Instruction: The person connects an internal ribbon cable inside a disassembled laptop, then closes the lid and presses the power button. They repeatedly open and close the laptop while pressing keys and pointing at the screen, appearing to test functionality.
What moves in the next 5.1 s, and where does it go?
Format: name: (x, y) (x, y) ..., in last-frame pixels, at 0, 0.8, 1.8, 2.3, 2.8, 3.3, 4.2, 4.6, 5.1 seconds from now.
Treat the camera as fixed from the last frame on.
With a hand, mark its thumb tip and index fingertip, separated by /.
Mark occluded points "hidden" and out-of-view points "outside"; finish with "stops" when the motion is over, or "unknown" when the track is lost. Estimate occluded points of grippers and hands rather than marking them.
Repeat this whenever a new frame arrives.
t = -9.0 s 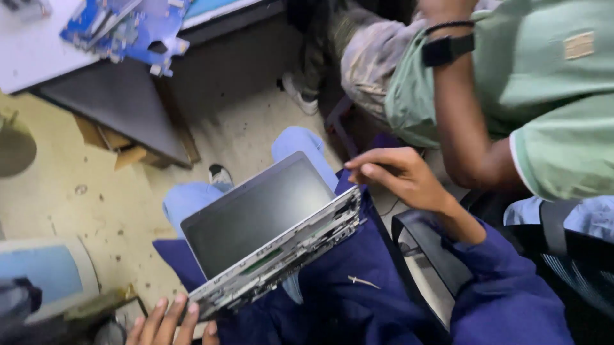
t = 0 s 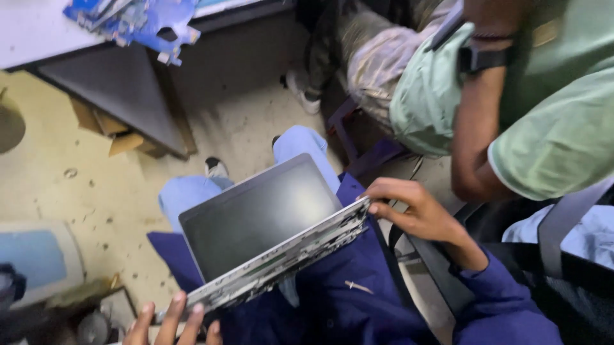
silver HP laptop: (273, 240) (270, 266) (267, 249) (269, 254) (268, 255) (272, 258) (268, 260) stops
left hand: (212, 323)/(201, 310) outside (196, 337)/(129, 329) (229, 331)/(165, 313) (231, 336)/(173, 309) (234, 332)/(197, 317) (232, 337)/(173, 313) (229, 337)/(174, 314) (222, 336)/(171, 314)
right hand: (369, 209)/(362, 203) (386, 260)/(376, 256) (372, 222)/(360, 229) (371, 226)/(362, 233) (358, 232)/(357, 235) (359, 232)/(355, 230) (360, 236)/(359, 235) stops

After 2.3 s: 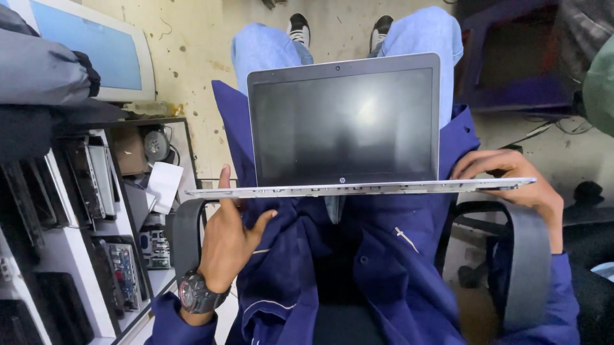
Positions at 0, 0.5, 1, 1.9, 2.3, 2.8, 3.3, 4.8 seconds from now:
silver HP laptop: (343, 163) (340, 162) (343, 167) (338, 166) (338, 167) (335, 167) (331, 174) (351, 199)
left hand: (274, 214)/(222, 171) (276, 220)/(230, 171) (279, 219)/(249, 188) (276, 222)/(230, 174) (274, 220)/(230, 175) (268, 217)/(228, 175) (235, 217)/(235, 192) (235, 217)/(283, 178)
right hand: (485, 192)/(460, 189) (456, 186)/(450, 188) (458, 187)/(453, 182) (454, 191)/(451, 188) (453, 191)/(452, 190) (459, 192)/(452, 189) (521, 257)/(533, 206) (524, 330)/(514, 318)

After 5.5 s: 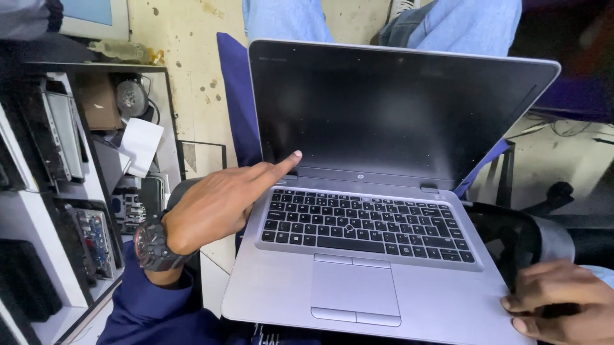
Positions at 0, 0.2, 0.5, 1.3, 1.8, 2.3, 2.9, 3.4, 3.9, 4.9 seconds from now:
right hand: (509, 325)/(521, 326) (514, 322)/(526, 327) (513, 323)/(525, 327) (513, 320)/(537, 327) (515, 322)/(534, 328) (518, 325)/(530, 328) (524, 326)/(533, 329) (526, 325)/(542, 330) stops

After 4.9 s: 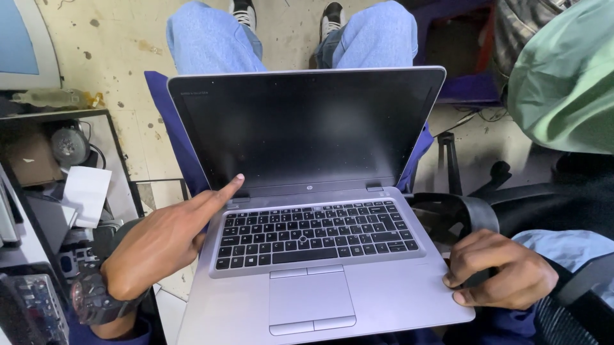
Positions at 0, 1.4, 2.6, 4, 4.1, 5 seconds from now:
silver HP laptop: (310, 201) (311, 200) (304, 204) (301, 217) (303, 219) (305, 228)
left hand: (192, 232)/(239, 175) (192, 232)/(240, 174) (187, 232)/(236, 179) (180, 235)/(234, 181) (178, 236)/(233, 182) (187, 238)/(241, 194)
right hand: (456, 297)/(471, 301) (457, 298)/(471, 301) (451, 301)/(463, 305) (456, 314)/(464, 314) (457, 314)/(467, 313) (450, 324)/(471, 323)

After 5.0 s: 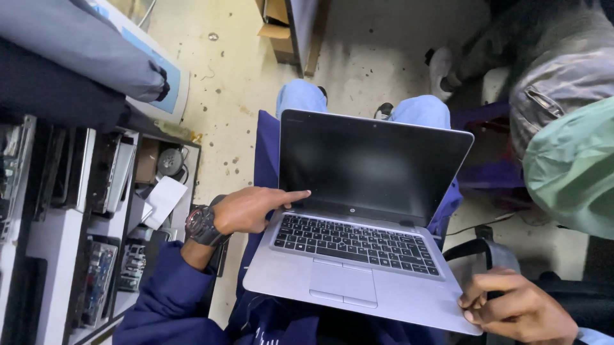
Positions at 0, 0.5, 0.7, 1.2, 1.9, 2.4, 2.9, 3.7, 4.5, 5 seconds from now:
right hand: (466, 318)/(486, 325) (467, 317)/(480, 320) (470, 315)/(479, 319) (468, 309)/(489, 315) (468, 308)/(493, 311) (467, 305)/(493, 309) (467, 305)/(488, 309) stops

